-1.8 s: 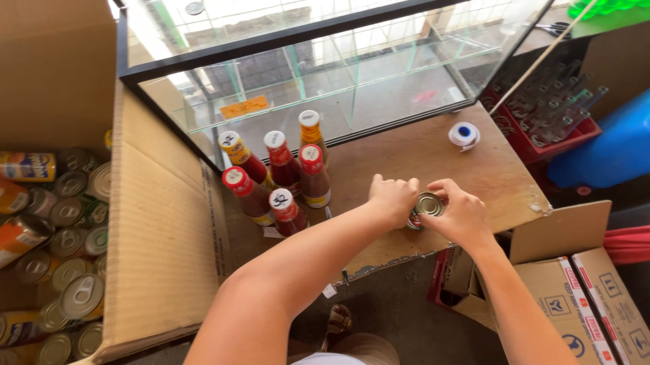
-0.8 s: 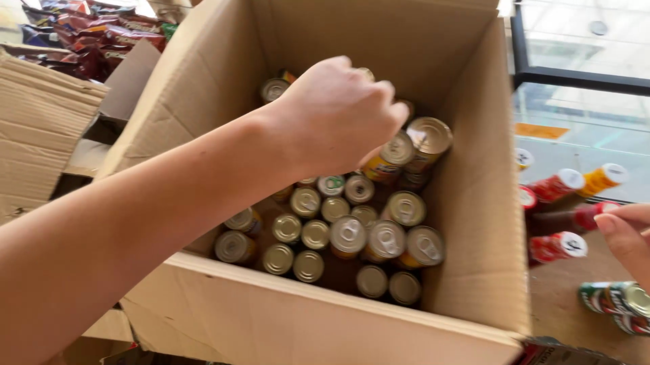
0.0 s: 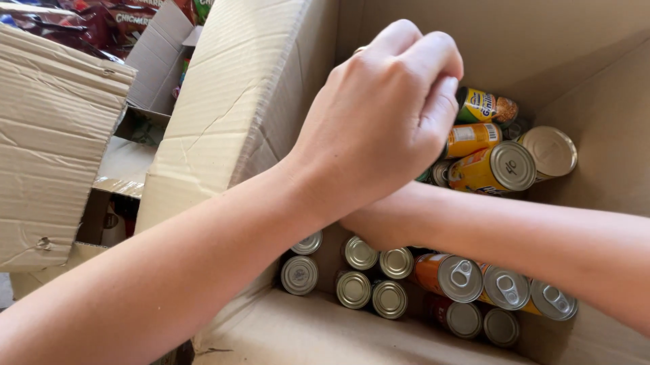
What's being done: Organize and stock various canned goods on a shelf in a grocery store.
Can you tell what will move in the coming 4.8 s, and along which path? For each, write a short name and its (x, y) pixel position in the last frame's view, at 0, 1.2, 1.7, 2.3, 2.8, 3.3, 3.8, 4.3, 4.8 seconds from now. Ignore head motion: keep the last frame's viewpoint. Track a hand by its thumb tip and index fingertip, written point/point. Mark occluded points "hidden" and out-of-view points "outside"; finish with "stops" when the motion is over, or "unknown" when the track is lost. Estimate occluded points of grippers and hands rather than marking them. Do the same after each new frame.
green Lucky 7 can: (360, 251) (454, 113) (488, 99) (467, 106) (432, 80) (457, 132) (497, 75) (513, 90) (529, 110)
green Lucky 7 can: (352, 288) (352, 288) (352, 288) (352, 288) (352, 288) (352, 288) (352, 288) (352, 288) (340, 281)
left hand: (449, 80)/(444, 78) (429, 174)/(400, 92) (432, 131)/(416, 75) (421, 132)/(411, 84) (421, 131)/(414, 71) (427, 174)/(438, 99) (462, 118)/(448, 90) (459, 116)/(433, 74) (320, 166)/(313, 147)
right hand: (360, 219)/(345, 218) (468, 111)/(452, 94) (414, 236)/(405, 217) (387, 262)/(378, 255) (481, 159)/(432, 138) (601, 169)/(556, 143) (449, 296)/(417, 258) (341, 265)/(313, 247) (332, 273)/(328, 271)

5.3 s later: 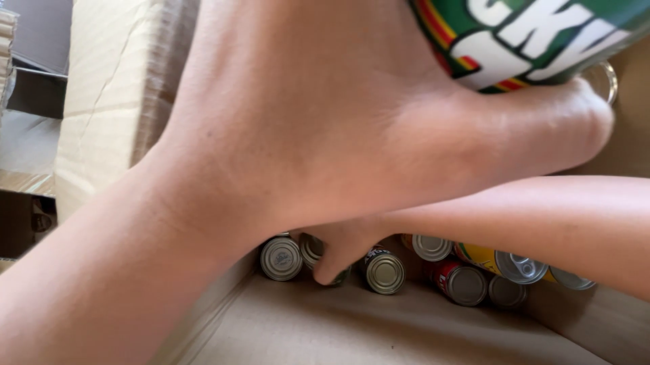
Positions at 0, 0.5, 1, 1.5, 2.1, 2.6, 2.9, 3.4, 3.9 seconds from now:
green Lucky 7 can: (528, 43) (517, 47) (320, 41) outside outside outside outside outside outside
green Lucky 7 can: (323, 258) (322, 285) hidden outside outside hidden hidden hidden hidden
left hand: (457, 94)/(431, 28) (475, 122)/(453, 34) (403, 64)/(391, 40) unknown
right hand: (325, 276)/(276, 237) (347, 302)/(308, 260) outside outside outside outside outside outside outside

